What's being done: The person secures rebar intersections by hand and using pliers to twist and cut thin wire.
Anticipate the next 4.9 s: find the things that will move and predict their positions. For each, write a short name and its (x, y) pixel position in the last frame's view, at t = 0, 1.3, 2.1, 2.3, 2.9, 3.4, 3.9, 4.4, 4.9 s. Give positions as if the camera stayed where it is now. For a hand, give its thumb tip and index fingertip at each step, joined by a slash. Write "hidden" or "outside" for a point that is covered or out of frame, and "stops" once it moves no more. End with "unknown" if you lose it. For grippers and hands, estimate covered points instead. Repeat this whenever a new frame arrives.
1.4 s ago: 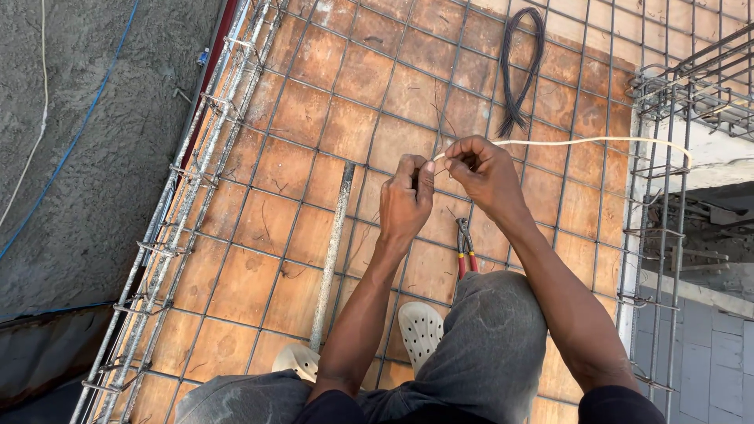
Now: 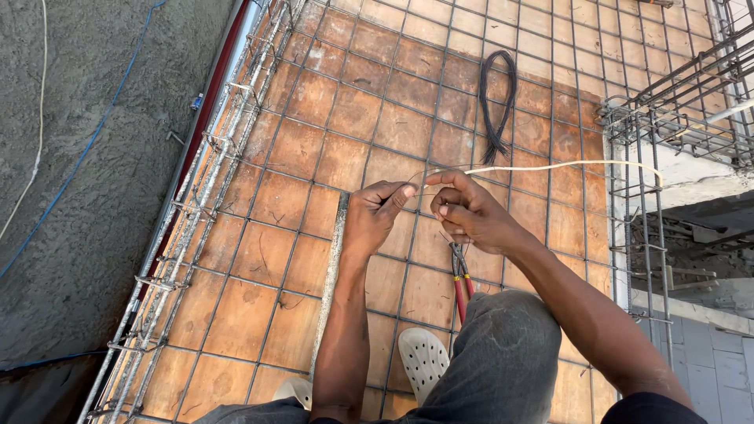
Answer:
white cable: (556, 165) (331, 238) stops
thin tie wire: (426, 188) (280, 235) outside outside outside (172, 302) (219, 237) (217, 247) hidden
left hand: (415, 192)/(416, 188) (176, 343)/(165, 339) outside outside outside outside outside outside outside
right hand: (443, 211)/(430, 185) (383, 237)/(366, 234) (105, 361)/(96, 367) (178, 415)/(182, 416) (29, 405)/(23, 406) (202, 291)/(195, 290) (208, 287)/(193, 281) (195, 295)/(190, 293) (208, 289)/(195, 283)

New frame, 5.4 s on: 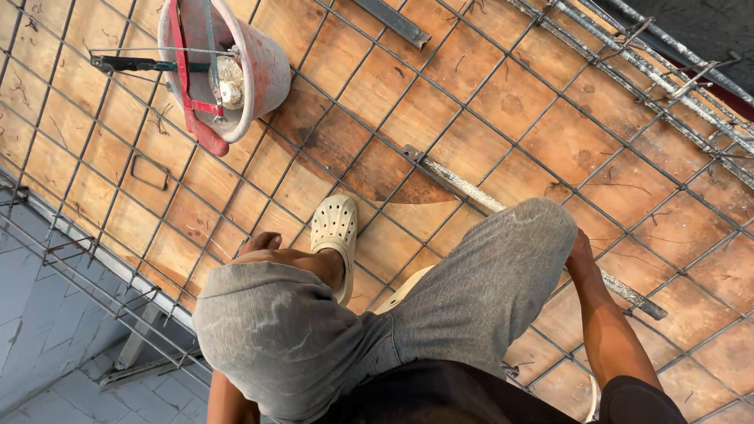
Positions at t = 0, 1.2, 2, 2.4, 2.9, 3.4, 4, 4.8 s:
dark flat rebar bending bar: (391, 20) outside (403, 42) (508, 195) (457, 151) (451, 154) (441, 137) (441, 137)
thin tie wire: hidden hidden hidden hidden (578, 191) (579, 166) (394, 151) (383, 140)
left hand: (274, 248)/(275, 244) (355, 167)/(348, 169) (349, 161)/(348, 164) (351, 163)/(346, 164) (354, 164)/(346, 166) (346, 157)/(343, 152) (387, 154)/(389, 162) (338, 128)/(336, 133)
right hand: (547, 231)/(548, 224) (412, 47)/(422, 31) (489, 128)/(501, 114) (580, 289)/(601, 274) (528, 231)/(543, 213) (512, 185)/(525, 180) (400, 159)/(396, 148) (335, 113)/(324, 106)

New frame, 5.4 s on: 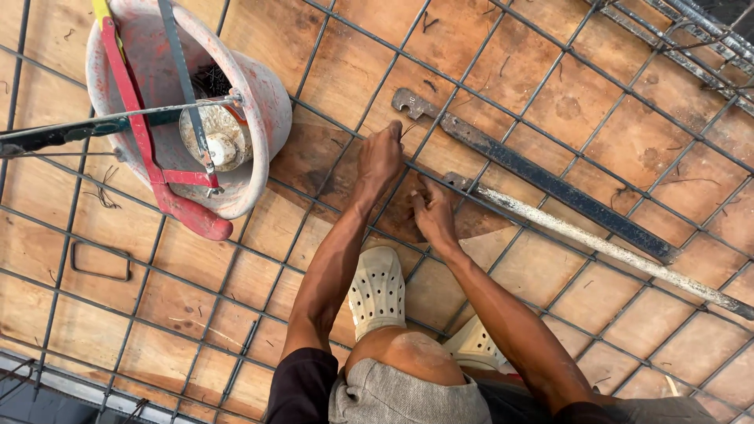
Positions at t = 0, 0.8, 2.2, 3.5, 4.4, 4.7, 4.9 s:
red-handled pliers: hidden (574, 396) (574, 396) (574, 396) (554, 421) (546, 423) (605, 400)
thin tie wire: (408, 159) (414, 176) hidden (499, 254) (357, 307) (430, 306) (449, 262)
left hand: (395, 129)/(397, 137) (412, 145)/(410, 143) (414, 162)/(414, 157) (407, 173)/(426, 188) (379, 235)/(384, 244) (395, 200)/(400, 213) (423, 157)/(428, 171)
right hand: (413, 192)/(417, 172) (414, 186)/(423, 190) (403, 205)/(404, 203) (523, 288)/(518, 290) (549, 419)/outside outside (587, 412)/(597, 414)

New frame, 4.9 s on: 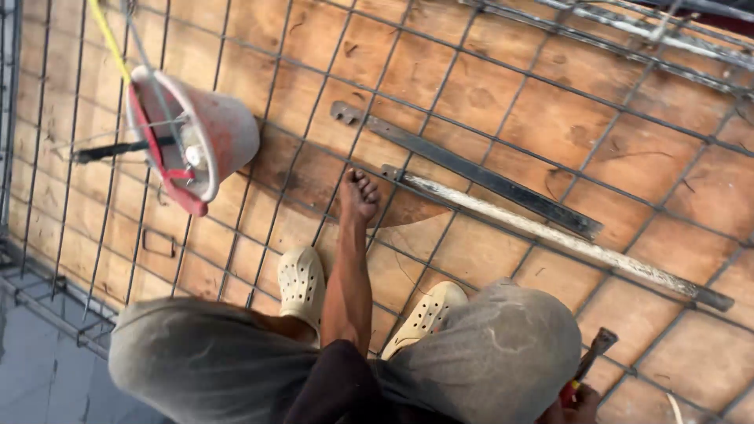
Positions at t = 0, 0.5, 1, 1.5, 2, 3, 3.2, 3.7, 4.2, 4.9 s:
red-handled pliers: (582, 372) (397, 174) (325, 154) (328, 163) (358, 160) (355, 148) (360, 150) (350, 151) (349, 148) (361, 151)
thin tie wire: (395, 253) (364, 232) (367, 216) (383, 221) hidden hidden hidden hidden hidden hidden
left hand: (351, 168)/(356, 178) (318, 165)/(331, 168) (333, 160)/(344, 164) (337, 168)/(348, 151) (371, 145)/(378, 149) (361, 125)/(370, 137) (351, 136)/(362, 143) (340, 141)/(349, 144) (355, 136)/(361, 139) (359, 139)/(367, 140)
right hand: (548, 381)/(565, 384) (422, 204)/(425, 186) (339, 157)/(341, 149) (343, 176)/(342, 163) (363, 179)/(355, 154) (364, 166)/(355, 142) (384, 157)/(397, 149) (374, 155)/(380, 136) (355, 173)/(343, 137) (372, 152)/(371, 136)

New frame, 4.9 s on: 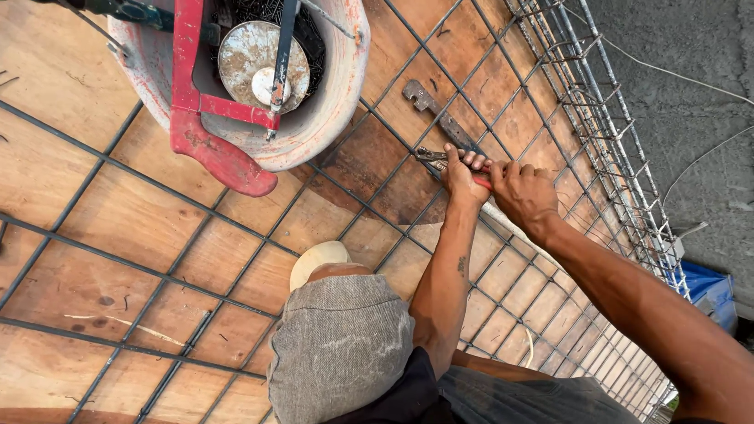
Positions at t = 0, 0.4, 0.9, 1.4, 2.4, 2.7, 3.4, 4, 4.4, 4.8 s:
red-handled pliers: (470, 171) (467, 173) (464, 174) (505, 223) (522, 304) (506, 309) stops
thin tie wire: hidden hidden hidden (538, 309) (523, 278) (563, 260) (630, 260) (659, 229) (592, 149) (481, 106)
left hand: (445, 145)/(464, 156) (439, 146)/(459, 160) (436, 151)/(465, 148) (489, 176)/(510, 188) (539, 227)/(538, 237) (593, 233)/(587, 234) (648, 241)/(629, 233) (651, 172)/(665, 167) (579, 133)/(567, 115) (441, 96)/(434, 79)
right hand: (503, 189)/(506, 172) (497, 196)/(505, 184) (496, 205)/(495, 187) (519, 264)/(508, 235) (502, 309)/(514, 313) (555, 279)/(564, 255) (619, 285)/(624, 272) (660, 279)/(663, 263) (609, 189)/(598, 172) (499, 130)/(489, 122)

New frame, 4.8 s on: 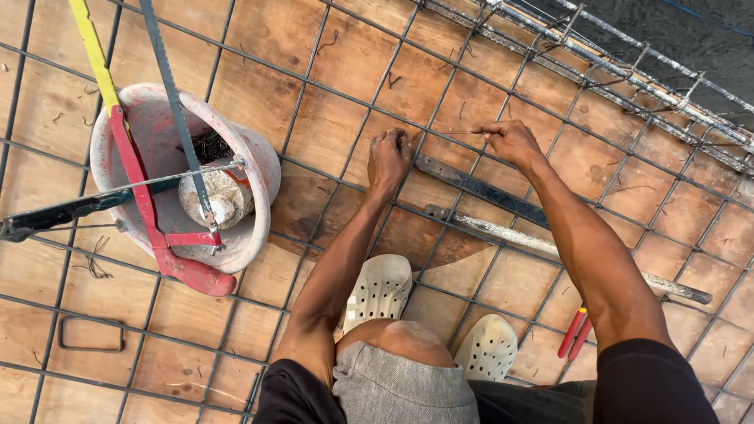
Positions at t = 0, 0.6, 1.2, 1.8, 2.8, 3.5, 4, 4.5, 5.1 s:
red-handled pliers: (580, 326) (580, 326) (580, 326) (580, 326) (617, 319) (628, 326) (479, 135) (468, 135) (480, 135)
left hand: (407, 145)/(398, 134) (408, 139)/(398, 143) (468, 111)/(454, 126) (439, 122)/(455, 128) (431, 151)/(452, 144) (455, 141)/(468, 145) (454, 143)/(464, 141) (464, 148)/(468, 146) (478, 128)/(489, 134)
right hand: (488, 140)/(477, 137) (458, 125)/(457, 124) (431, 166)/(430, 166) (421, 181)/(423, 168) (588, 329)/(600, 327) (619, 356)/(619, 354) (513, 149)/(501, 141) (498, 146)/(477, 123) (495, 164)/(500, 128)

